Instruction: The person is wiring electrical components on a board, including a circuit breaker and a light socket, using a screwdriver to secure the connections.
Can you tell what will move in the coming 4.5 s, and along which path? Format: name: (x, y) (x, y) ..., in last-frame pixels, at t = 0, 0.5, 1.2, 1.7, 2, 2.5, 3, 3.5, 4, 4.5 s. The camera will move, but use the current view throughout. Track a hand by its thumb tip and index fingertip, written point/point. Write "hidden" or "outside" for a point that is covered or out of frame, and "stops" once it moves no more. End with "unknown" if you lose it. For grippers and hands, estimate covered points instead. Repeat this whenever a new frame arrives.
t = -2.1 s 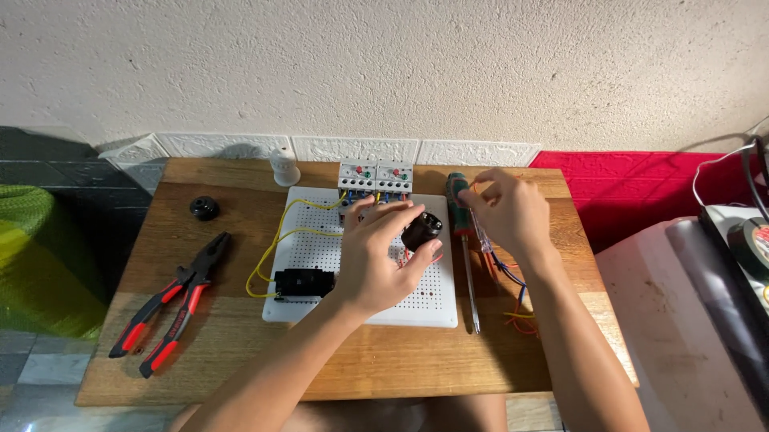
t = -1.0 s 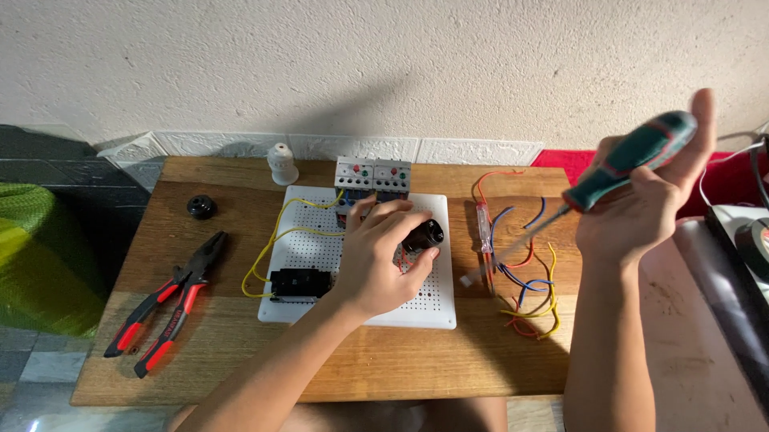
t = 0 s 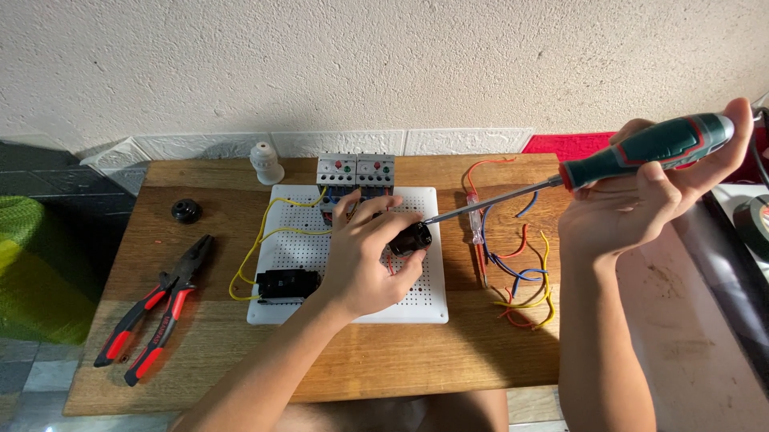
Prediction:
green and red screwdriver: (580, 173) (578, 174) (568, 173) (558, 169) stops
right hand: (651, 165)/(736, 106) (646, 164)/(732, 105) (635, 144)/(718, 97) (629, 144)/(712, 92) (644, 148)/(706, 94) (626, 140)/(703, 96) (631, 140)/(694, 98) (629, 155)/(684, 93) (644, 139)/(687, 96) (658, 147)/(694, 104)

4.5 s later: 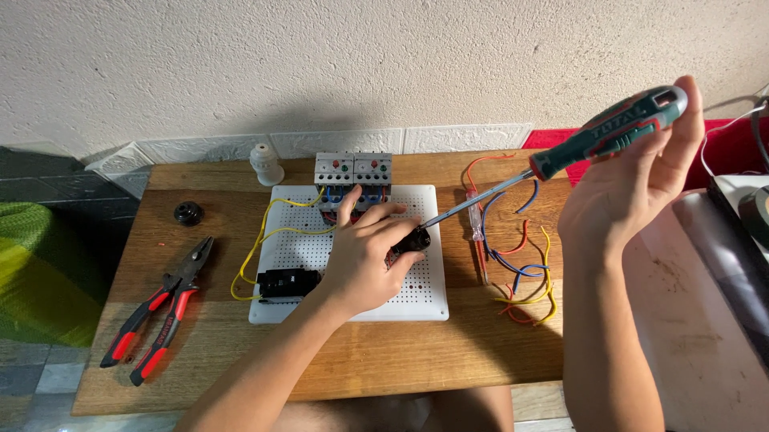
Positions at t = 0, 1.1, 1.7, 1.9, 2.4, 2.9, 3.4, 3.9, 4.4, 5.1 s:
right hand: (654, 136)/(690, 92) (634, 131)/(686, 88) (645, 128)/(686, 90) (639, 128)/(687, 88) (647, 131)/(683, 91) (663, 133)/(681, 87) (648, 128)/(681, 85) (624, 128)/(688, 83) (634, 132)/(679, 87) (626, 130)/(691, 84)

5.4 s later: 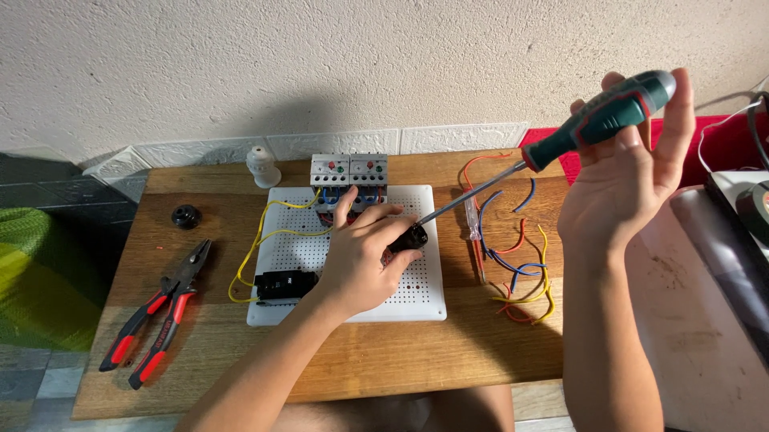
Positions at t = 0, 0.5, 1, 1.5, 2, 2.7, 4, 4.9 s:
green and red screwdriver: (541, 154) (544, 158) (544, 160) (544, 159) (544, 160) (544, 161) (545, 164) (491, 208)
right hand: (620, 137)/(683, 79) (625, 127)/(678, 82) (655, 129)/(678, 86) (639, 140)/(676, 82) (637, 127)/(687, 82) (625, 126)/(688, 86) (637, 127)/(680, 92) (483, 147)/(498, 128)

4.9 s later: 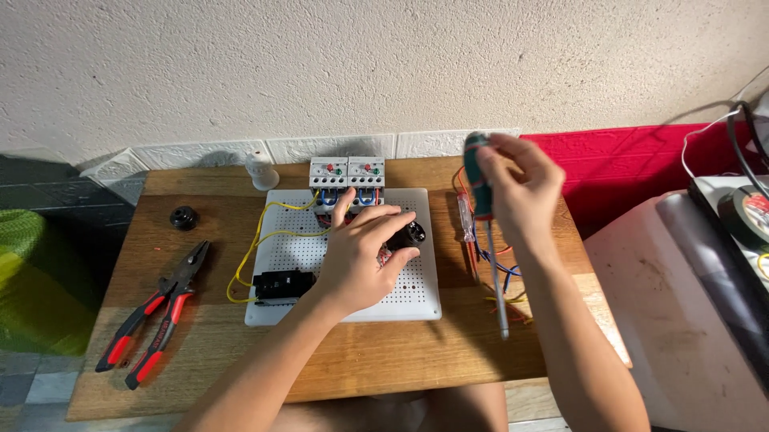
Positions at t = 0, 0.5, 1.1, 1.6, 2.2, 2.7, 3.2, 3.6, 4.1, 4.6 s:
green and red screwdriver: (484, 210) (452, 230) (450, 232) (442, 236) stops
black light socket: (406, 236) (403, 230) (401, 227) (399, 219) (433, 188) (450, 185) (462, 208) (449, 235) (446, 242) (455, 234)
red wire: (382, 254) (382, 254) (382, 254) (370, 232) hidden hidden (397, 220) (393, 213) (393, 213) (398, 222)
left hand: (417, 249)/(413, 218) (415, 244)/(408, 208) (411, 242)/(405, 208) (409, 237)/(383, 216) (414, 243)/(405, 232) (402, 257)/(412, 260) (396, 226)/(405, 214) (389, 220)/(396, 208) (390, 220)/(400, 211) (394, 227)/(401, 226)
right hand: (476, 151)/(491, 133) (431, 187)/(443, 168) (427, 198)/(439, 174) (399, 244)/(403, 202) (428, 210)/(431, 176) (445, 206)/(435, 175) (417, 218)/(440, 213) (404, 211)/(431, 226) (409, 209)/(426, 230) (408, 223)/(427, 231)

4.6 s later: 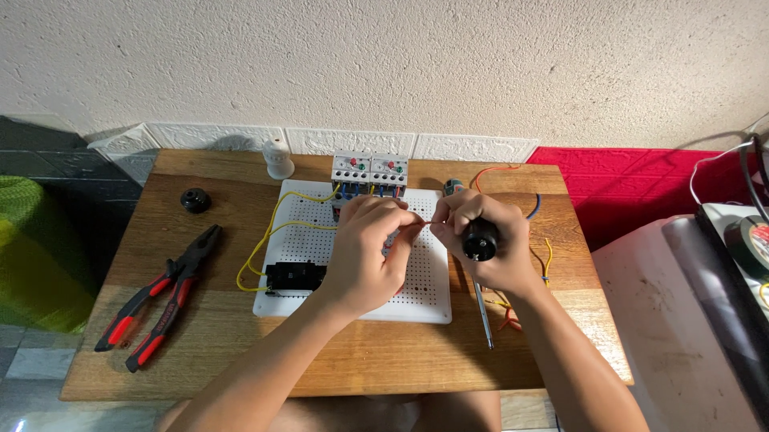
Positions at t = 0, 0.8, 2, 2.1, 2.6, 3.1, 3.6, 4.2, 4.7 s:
black light socket: (479, 240) (497, 227) (474, 251) (478, 250) (487, 227) (461, 217) (449, 215) stops
red wire: (424, 223) (426, 230) (424, 229) (425, 232) (422, 237) (426, 242) (423, 232) stops
left hand: (416, 227)/(423, 228) (416, 230)/(422, 237) (415, 229)/(421, 234) (417, 233)/(422, 239) (419, 237)/(422, 243) (426, 243)/(428, 249) (419, 236)/(423, 240) stops
right hand: (432, 225)/(452, 235) (442, 242)/(470, 243) (433, 226)/(450, 244) (433, 233)/(454, 246) (442, 249)/(464, 242) (440, 224)/(444, 207) (440, 232)/(443, 202) (436, 222)/(442, 203) (436, 223)/(445, 200)

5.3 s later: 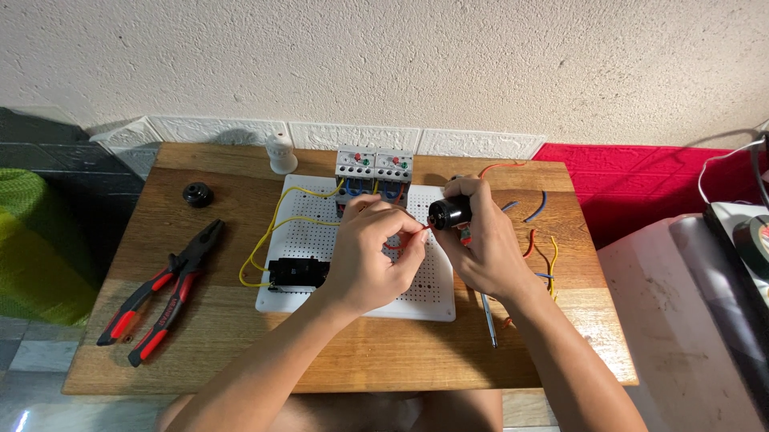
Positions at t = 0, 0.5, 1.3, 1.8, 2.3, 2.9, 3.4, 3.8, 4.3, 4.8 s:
green and red screwdriver: (471, 238) (471, 238) (471, 238) (471, 238) (471, 238) (471, 238) (471, 238) (471, 238) (472, 236) (489, 234)
black light socket: (449, 212) (445, 213) (444, 219) (445, 221) (436, 223) (429, 217) (419, 228) (426, 253) stops
red wire: (424, 228) (421, 225) (417, 223) (419, 224) (423, 224) (419, 206) (396, 203) stops
left hand: (421, 234)/(425, 240) (417, 232)/(419, 239) (411, 230)/(413, 236) (413, 229)/(416, 237) (427, 236)/(422, 233) (438, 232)/(420, 211) (433, 240)/(414, 223) (437, 260)/(427, 239) (434, 267)/(426, 246) (437, 268)/(428, 248)
right hand: (438, 224)/(450, 195) (434, 234)/(442, 198) (443, 235)/(439, 203) (439, 238)/(448, 210) (426, 248)/(437, 214) (423, 233)/(440, 213) (428, 255)/(438, 218) (455, 203)/(477, 187) (449, 210)/(473, 183) (484, 193)/(500, 144)

